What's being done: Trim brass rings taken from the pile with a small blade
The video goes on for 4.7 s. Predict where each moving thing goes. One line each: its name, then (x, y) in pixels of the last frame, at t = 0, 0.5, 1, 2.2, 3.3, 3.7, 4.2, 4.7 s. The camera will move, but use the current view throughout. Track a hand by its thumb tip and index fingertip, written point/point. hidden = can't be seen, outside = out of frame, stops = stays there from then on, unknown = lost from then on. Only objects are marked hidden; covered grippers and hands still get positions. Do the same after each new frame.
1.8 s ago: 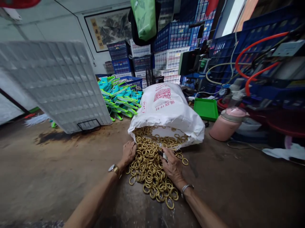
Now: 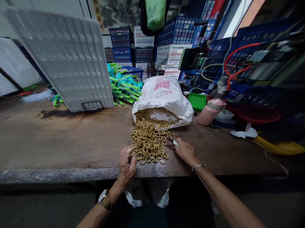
small blade with white-wrapped handle: (175, 143) (159, 159) (155, 159) (164, 156) (161, 157) (157, 159) (157, 162) (159, 159)
brass ring: hidden (149, 160) (148, 163) (150, 170) hidden hidden hidden hidden
brass ring: hidden hidden hidden hidden (150, 160) (149, 161) (148, 162) (147, 167)
left hand: (135, 156)/(135, 149) (147, 158)/(147, 161) (147, 164)/(148, 167) (149, 167)/(149, 173) (149, 158)/(150, 163) (148, 162)/(149, 168) (146, 160)/(146, 168) (146, 165)/(145, 172)
right hand: (175, 144)/(176, 144) (152, 155)/(153, 160) (148, 156)/(153, 164) (168, 161)/(163, 157) (152, 158)/(153, 161) (149, 157)/(152, 163) (152, 160)/(152, 165) (163, 164)/(158, 162)

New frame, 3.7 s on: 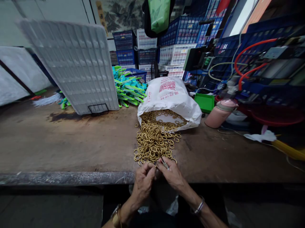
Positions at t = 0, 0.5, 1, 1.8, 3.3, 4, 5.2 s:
small blade with white-wrapped handle: (165, 165) (166, 167) (166, 164) (177, 158) (162, 167) (158, 172) (168, 160)
brass ring: (157, 167) (156, 167) (155, 173) (148, 181) hidden hidden hidden
left hand: (156, 167)/(157, 174) (154, 166)/(154, 173) (154, 171)/(154, 179) (151, 167)/(152, 172) (152, 167)/(153, 175) (150, 167)/(150, 173) (151, 168)/(150, 165)
right hand: (157, 162)/(159, 168) (160, 165)/(160, 170) (171, 169)/(165, 167) (178, 160)/(176, 161) (155, 164)/(157, 171) (161, 175)/(156, 176) (162, 161)/(164, 164)

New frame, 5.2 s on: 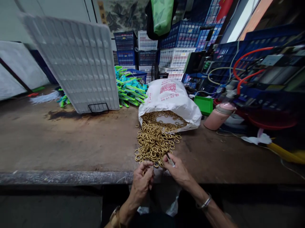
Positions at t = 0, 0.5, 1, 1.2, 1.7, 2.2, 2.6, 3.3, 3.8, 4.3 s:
small blade with white-wrapped handle: (170, 160) (162, 164) (162, 166) (162, 167) (158, 172) (180, 158) (173, 155) (162, 167) (161, 167) (158, 172)
brass ring: (162, 164) (154, 171) (153, 168) (153, 169) (152, 170) (151, 170) hidden hidden hidden hidden
left hand: (153, 168)/(152, 165) (152, 172)/(155, 172) (154, 171)/(155, 177) (153, 169)/(154, 178) (152, 168)/(151, 175) (151, 169)/(152, 177) (150, 170)/(152, 170) (151, 166)/(150, 171) (151, 169)/(151, 175) (151, 168)/(150, 174)
right hand: (164, 162)/(166, 164) (154, 168)/(156, 169) (154, 164)/(157, 171) (154, 164)/(157, 172) (160, 175)/(157, 177) (180, 160)/(178, 163) (175, 157)/(173, 157) (154, 166)/(155, 168) (153, 165)/(155, 171) (162, 178)/(156, 176)

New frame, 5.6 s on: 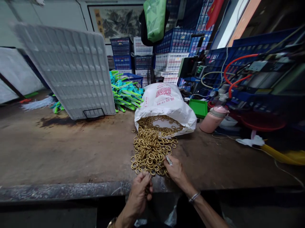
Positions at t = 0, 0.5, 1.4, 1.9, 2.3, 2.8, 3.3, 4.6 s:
small blade with white-wrapped handle: (169, 161) (163, 166) (163, 166) (158, 172) (180, 163) (172, 167) (162, 170) (156, 176)
brass ring: (163, 162) (153, 166) (154, 169) (152, 169) hidden hidden hidden hidden
brass ring: hidden hidden hidden hidden (169, 173) (168, 172) (153, 170) (150, 174)
left hand: (150, 173)/(150, 178) (152, 168)/(153, 170) (152, 168)/(153, 174) (153, 169)/(150, 176) (148, 167)/(149, 173) (148, 170)/(150, 172) (152, 168)/(152, 173) (152, 173)/(150, 177)
right hand: (166, 161)/(165, 164) (154, 165)/(153, 169) (156, 164)/(156, 170) (163, 178)/(157, 175) (176, 164)/(177, 169) (171, 167)/(169, 169) (155, 168)/(155, 170) (162, 181)/(155, 178)

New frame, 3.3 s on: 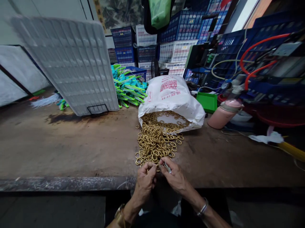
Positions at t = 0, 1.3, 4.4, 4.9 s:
small blade with white-wrapped handle: (167, 167) (161, 173) hidden hidden
right hand: (159, 165)/(160, 167) (167, 178)/(159, 174) unknown

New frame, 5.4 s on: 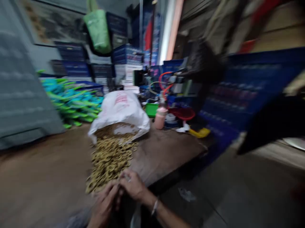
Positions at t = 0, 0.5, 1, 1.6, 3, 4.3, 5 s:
small blade with white-wrapped handle: (127, 177) (122, 187) (118, 190) (129, 168) (124, 174) (120, 185) (123, 169)
brass ring: hidden (112, 187) (107, 192) hidden hidden hidden hidden
brass ring: hidden hidden hidden hidden (116, 178) (108, 188) (94, 221)
left hand: (119, 186)/(120, 192) (107, 188)/(109, 194) (106, 190)/(108, 196) (106, 193)/(110, 197) (114, 178)/(116, 183) (108, 187)/(109, 195) (100, 196)/(104, 195)
right hand: (118, 181)/(117, 183) (121, 188)/(116, 191) (124, 194)/(115, 193) (130, 169)/(129, 170) (119, 173)/(119, 175) (125, 187)/(118, 185) (125, 170)/(123, 171)

